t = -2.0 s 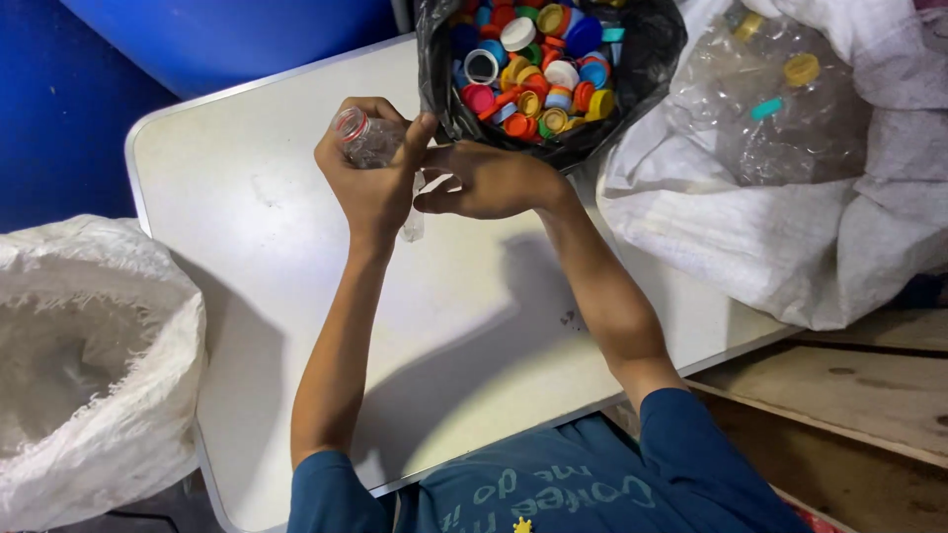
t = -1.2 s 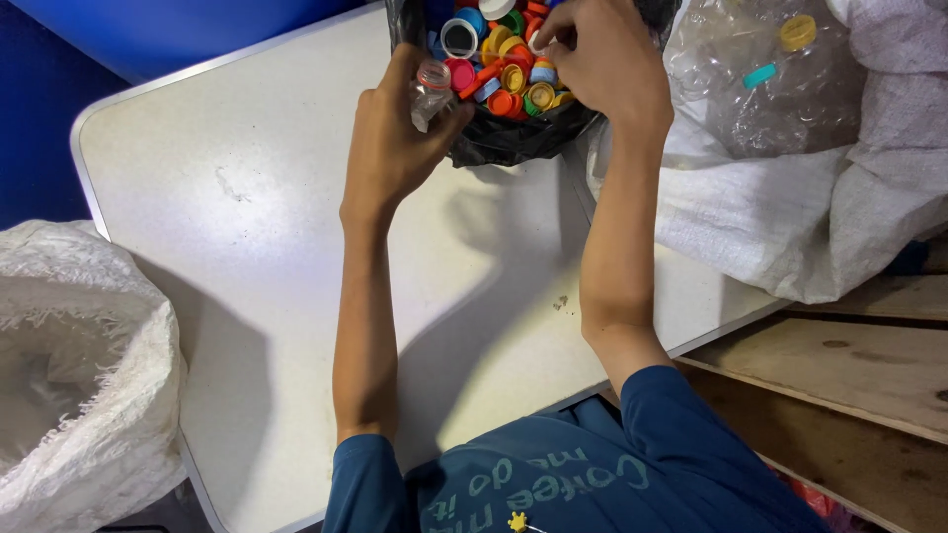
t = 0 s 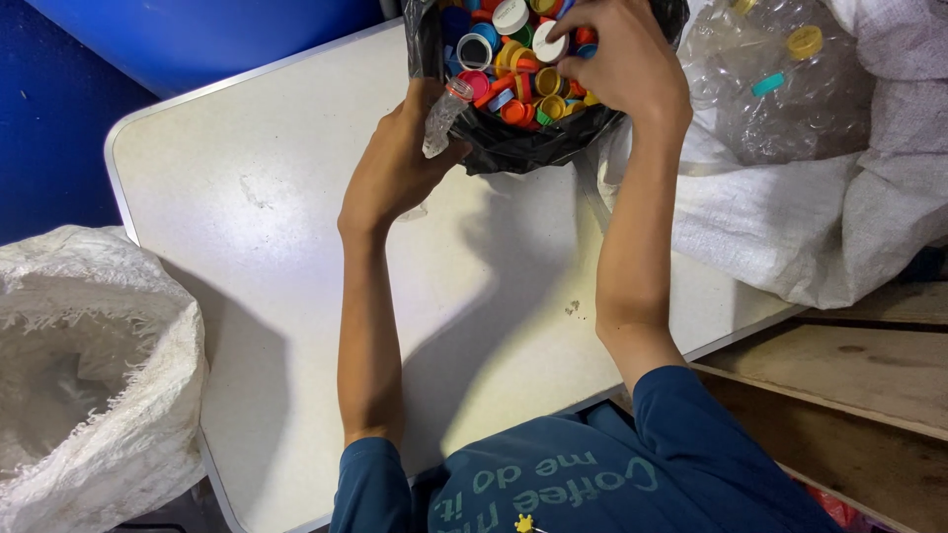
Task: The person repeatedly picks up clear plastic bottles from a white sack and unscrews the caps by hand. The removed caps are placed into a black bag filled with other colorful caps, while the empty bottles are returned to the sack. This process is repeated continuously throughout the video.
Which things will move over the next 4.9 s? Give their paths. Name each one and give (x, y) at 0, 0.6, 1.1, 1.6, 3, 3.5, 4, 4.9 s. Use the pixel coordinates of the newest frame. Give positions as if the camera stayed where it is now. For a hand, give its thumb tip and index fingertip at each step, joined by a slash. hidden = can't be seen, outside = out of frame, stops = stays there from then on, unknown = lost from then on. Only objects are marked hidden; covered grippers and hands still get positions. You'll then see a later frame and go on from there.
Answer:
crushed clear bottle with red neck ring: (441, 123) (443, 106) (432, 125) (431, 137) (428, 105) (421, 109) (421, 123) (405, 125)
yellow bottle cap: hidden (525, 56) (450, 80) (446, 101) hidden hidden hidden hidden
red-orange bottle cap: hidden hidden hidden hidden (455, 60) (444, 79) (441, 99) hidden
left hand: (468, 146)/(438, 84) (457, 105)/(441, 85) (437, 103)/(444, 101) (452, 127)/(449, 106) (447, 116)/(431, 86) (443, 119)/(430, 82) (453, 142)/(442, 106) (436, 142)/(417, 113)
right hand: (561, 58)/(559, 21) (521, 52)/(534, 30) (464, 88)/(468, 75) (449, 114)/(434, 86) (473, 55)/(447, 47) (450, 93)/(438, 67) (451, 128)/(436, 94) (408, 75)/(397, 61)

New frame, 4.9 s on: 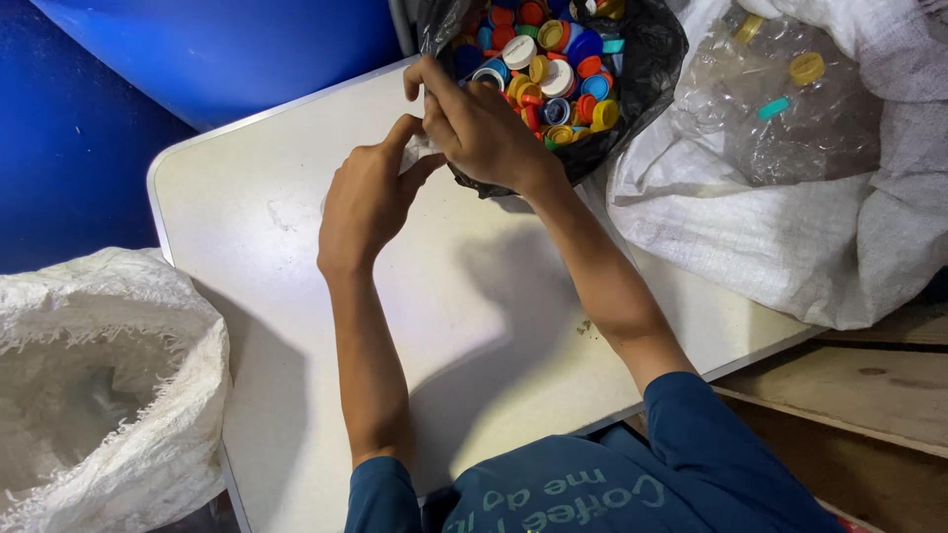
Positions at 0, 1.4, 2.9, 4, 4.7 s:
crushed clear bottle with red neck ring: (419, 150) (426, 141) (479, 116) hidden hidden
left hand: (447, 164)/(430, 139) (456, 145)/(437, 117) (403, 75)/(419, 112) (703, 173)/(728, 108) (642, 235)/(637, 208)
right hand: (423, 105)/(413, 93) (426, 105)/(469, 115) (487, 149)/(487, 92) (756, 145)/(776, 123) (706, 124)/(750, 96)

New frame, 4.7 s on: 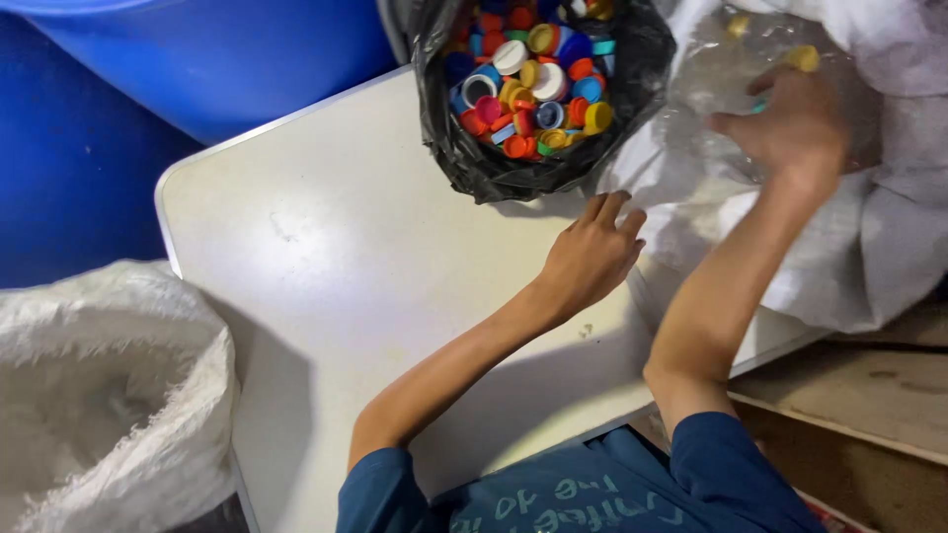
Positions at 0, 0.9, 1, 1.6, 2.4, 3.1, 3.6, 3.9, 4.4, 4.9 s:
crumpled clear plastic bottle: hidden hidden hidden hidden (133, 336) (320, 183) (394, 156) (394, 150) (459, 160) (453, 160)
left hand: (640, 247)/(634, 220) (156, 482)/(142, 486) (157, 464)/(152, 465) (171, 415)/(155, 402) (138, 395)/(59, 378) (334, 161)/(314, 137) (406, 117)/(389, 96) (413, 118)/(394, 100) (490, 151)/(468, 121) (484, 153)/(465, 123)
right hand: (710, 127)/(757, 96) (149, 459)/(91, 459) (150, 441)/(89, 431) (179, 393)/(129, 383) (168, 335)/(163, 302) (396, 137)/(399, 115) (527, 61)/(531, 48) (438, 146)/(438, 105) (590, 53)/(587, 22) (558, 34)/(574, 20)

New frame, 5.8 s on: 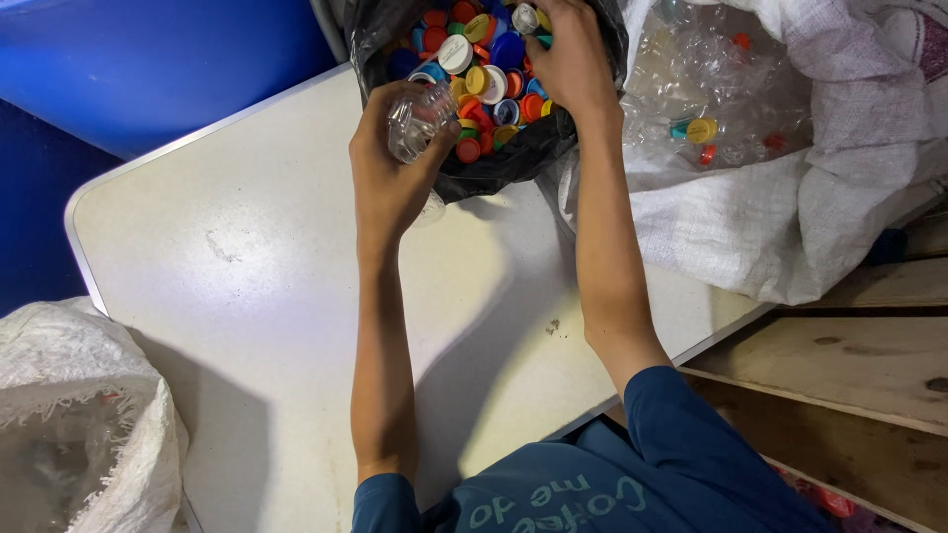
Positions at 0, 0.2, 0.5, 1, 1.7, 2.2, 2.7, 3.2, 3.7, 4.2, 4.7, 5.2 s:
crumpled clear plastic bottle: (421, 130) (416, 130) (410, 132) (404, 166) (431, 166) (443, 179) (442, 165) (431, 168) (442, 182) (446, 187) (413, 163) (398, 153)
small metallic cap with white lining: (524, 18) (525, 16) (455, 88) (440, 108) (467, 100) (535, 46) hidden hidden hidden hidden hidden hidden
left hand: (456, 126)/(423, 90) (454, 122)/(421, 88) (440, 113)/(417, 88) (406, 109)/(417, 105) (422, 103)/(430, 103) (478, 146)/(469, 137) (487, 149)/(470, 138) (477, 170)/(455, 153) (488, 190)/(458, 140) (487, 202)/(466, 178) (454, 168)/(425, 133) (440, 153)/(412, 133)
right hand: (525, 37)/outside (525, 34)/outside (468, 97)/(451, 48) (458, 121)/(439, 89) (480, 113)/(464, 77) (547, 69)/(538, 52) (526, 131)/(506, 94) (511, 102)/(501, 64) (481, 136)/(469, 121) (510, 113)/(487, 74) (465, 127)/(440, 104) (483, 119)/(480, 75)

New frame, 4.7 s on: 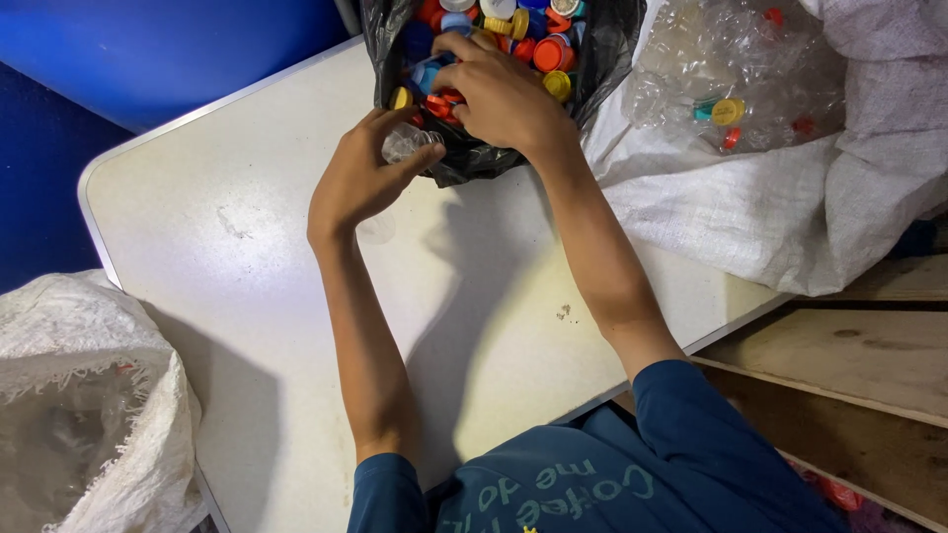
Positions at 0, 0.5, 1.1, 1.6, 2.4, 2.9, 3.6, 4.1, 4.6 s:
crumpled clear plastic bottle: (404, 147) (389, 137) (393, 141) (389, 131) (392, 130) (426, 127) (443, 130) (444, 125) (421, 127)
wide white bottle cap: hidden (482, 70) (511, 28) (483, 39) (484, 38) (457, 64) (451, 75) (458, 58) (466, 88)
black cap insert: hidden hidden hidden hidden (483, 38) (459, 63) (451, 74) (449, 67) (468, 46)
left hand: (447, 152)/(417, 115) (432, 136)/(404, 116) (432, 139)/(409, 104) (429, 128)/(407, 97) (433, 143)/(409, 96) (467, 142)/(428, 51) (479, 135)/(427, 43) (477, 131)/(421, 52) (454, 112)/(429, 71)
right hand: (459, 108)/(433, 83) (477, 100)/(473, 52) (509, 41)/(517, 14) (492, 59)/(502, 31) (479, 66)/(482, 13) (464, 96)/(442, 31) (457, 100)/(430, 39) (464, 89)/(445, 49) (469, 51)/(463, 16)

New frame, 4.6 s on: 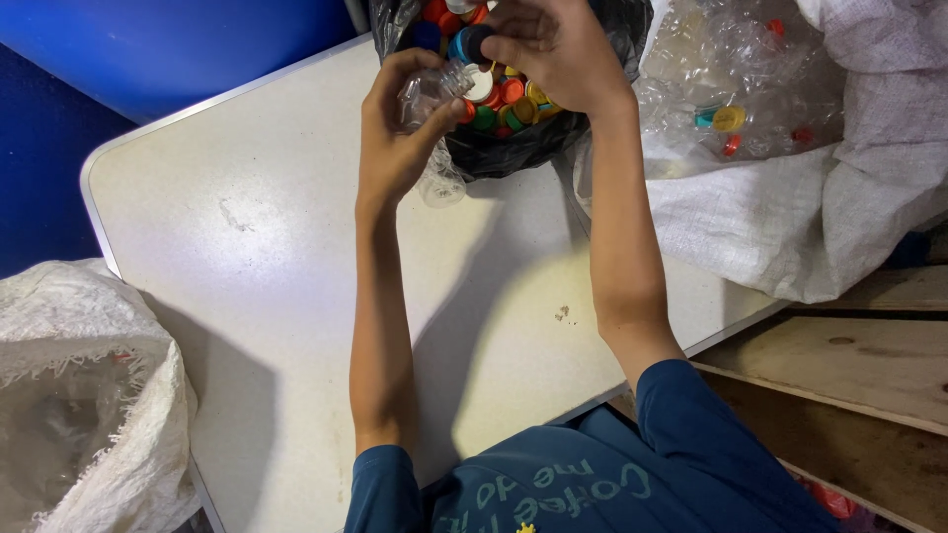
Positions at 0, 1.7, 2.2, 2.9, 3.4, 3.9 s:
crumpled clear plastic bottle: (432, 121) (395, 129) (391, 128) (400, 132) (392, 135) (387, 144)
black cap insert: (481, 43) (517, 91) (517, 91) hidden hidden hidden
light blue bottle cap: hidden hidden hidden (452, 65) (439, 68) (434, 74)
left hand: (466, 107)/(442, 66) (433, 128)/(361, 32) (432, 136)/(370, 38) (434, 119)/(412, 68) (430, 118)/(408, 68) (426, 120)/(406, 78)
right hand: (483, 47)/(478, 13) (545, 8)/(553, 1) unknown

